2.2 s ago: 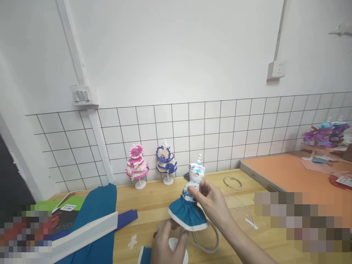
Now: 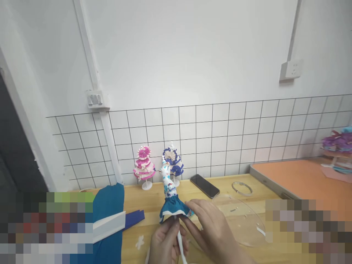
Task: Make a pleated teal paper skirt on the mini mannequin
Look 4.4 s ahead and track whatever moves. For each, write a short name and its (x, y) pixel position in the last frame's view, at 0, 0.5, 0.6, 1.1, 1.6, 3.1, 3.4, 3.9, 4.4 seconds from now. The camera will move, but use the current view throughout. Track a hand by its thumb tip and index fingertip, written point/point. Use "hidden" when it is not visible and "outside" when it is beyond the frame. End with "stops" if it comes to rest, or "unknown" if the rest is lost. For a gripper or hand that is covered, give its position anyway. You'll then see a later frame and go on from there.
right hand: (189, 219)/(186, 205) (197, 217)/(191, 212) (195, 220)/(190, 208) (193, 214)/(188, 197) (187, 220)/(184, 197) (184, 221)/(187, 224) (181, 229)/(176, 229) (180, 227)/(175, 239) (182, 218)/(181, 228)

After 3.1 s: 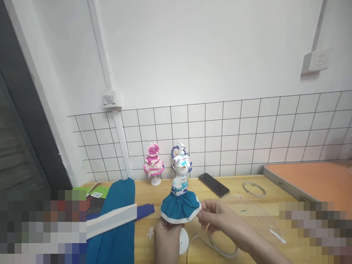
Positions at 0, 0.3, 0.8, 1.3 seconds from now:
left hand: (184, 212)/(179, 207) (183, 207)/(175, 198) (179, 201)/(177, 199) (169, 198)/(170, 192)
right hand: (194, 214)/(197, 217) (192, 220)/(187, 220) (192, 218)/(186, 229) (192, 211)/(191, 219)

